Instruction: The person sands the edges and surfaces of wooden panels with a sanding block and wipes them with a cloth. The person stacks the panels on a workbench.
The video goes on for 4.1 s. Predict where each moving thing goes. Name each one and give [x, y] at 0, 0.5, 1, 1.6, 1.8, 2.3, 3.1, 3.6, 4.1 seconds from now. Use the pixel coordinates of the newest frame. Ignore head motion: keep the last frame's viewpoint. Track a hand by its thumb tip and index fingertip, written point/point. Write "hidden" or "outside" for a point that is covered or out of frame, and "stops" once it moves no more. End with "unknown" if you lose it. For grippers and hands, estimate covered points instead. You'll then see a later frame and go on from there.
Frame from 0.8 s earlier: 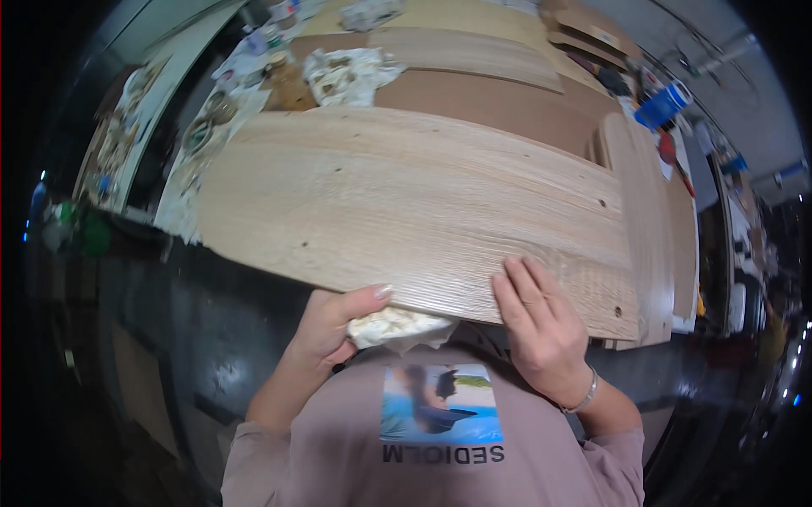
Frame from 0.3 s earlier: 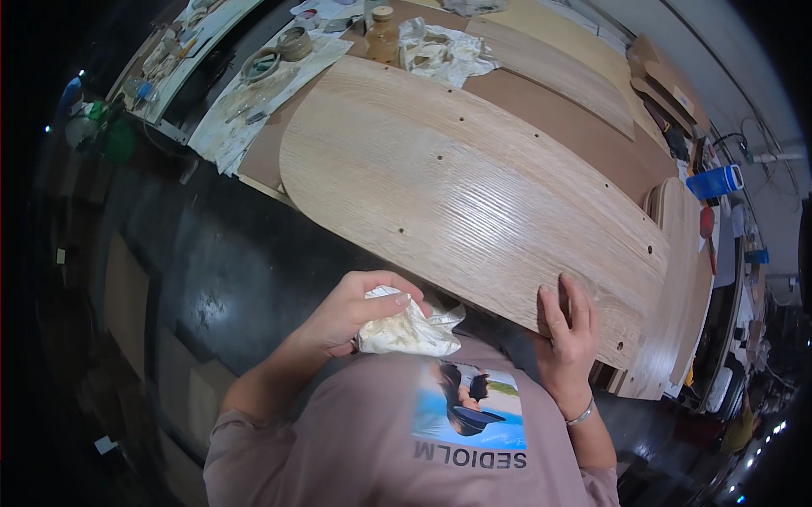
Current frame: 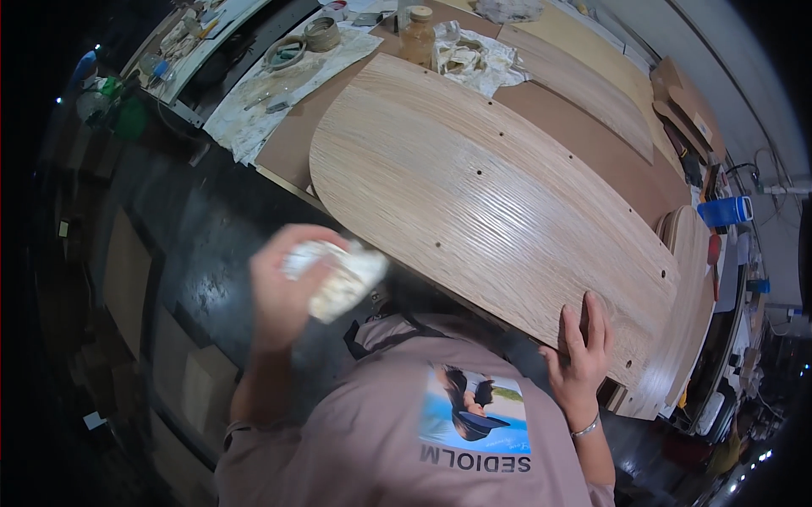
crumpled stained white cloth: [337, 276] [239, 172] [264, 167] [421, 311] [426, 315] [437, 339] [394, 311] [378, 296] [450, 263]
rounded wooden panel with drilled holes: [495, 209] [485, 211] [497, 206] [499, 207] [498, 211] [503, 237] [529, 253] [535, 244] [597, 270]
left hand: [338, 263]/[342, 243] [254, 161]/[256, 142] [276, 145]/[280, 145] [429, 269]/[445, 288] [432, 267]/[447, 273] [439, 296]/[448, 280] [386, 262]/[399, 254] [376, 248]/[388, 240] [486, 210]/[451, 200]
right hand: [549, 343]/[567, 309] [544, 343]/[570, 312] [562, 343]/[582, 314] [601, 243]/[629, 215] [607, 233]/[630, 209] [605, 222]/[622, 211] [611, 211]/[618, 222] [610, 197]/[612, 205] [549, 341]/[586, 294]

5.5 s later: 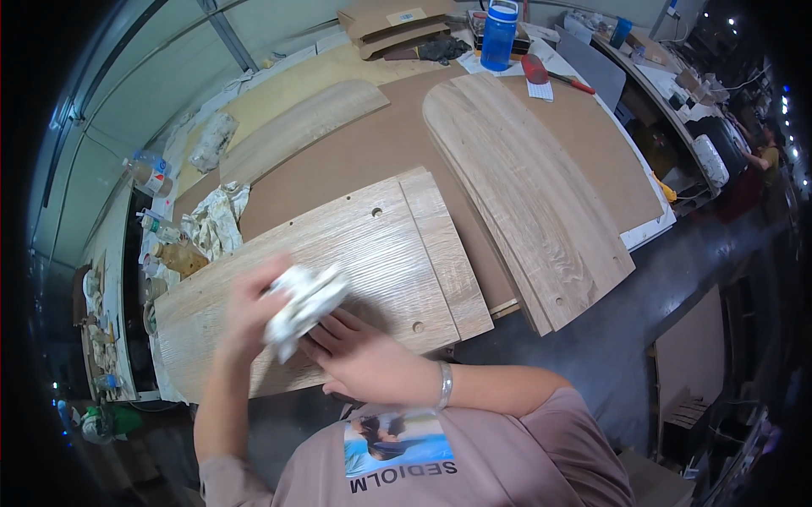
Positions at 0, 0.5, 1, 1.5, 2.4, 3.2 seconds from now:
crumpled stained white cloth: [306, 305] [309, 410] [323, 401] [302, 418] [358, 356] [333, 325]
rounded wooden panel with drilled holes: [317, 281] [258, 322] [257, 325] [283, 304] [538, 191] [487, 187]
left hand: [298, 306]/[304, 295] [282, 387]/[301, 385] [277, 372]/[299, 367] [285, 383]/[284, 366] [349, 327]/[360, 317] [318, 303]/[318, 287]
right hand: [332, 392]/[307, 336] [296, 273]/[286, 234] [296, 253]/[276, 228] [316, 201]/[334, 210] [609, 159]/[610, 177] [448, 149]/[444, 139]

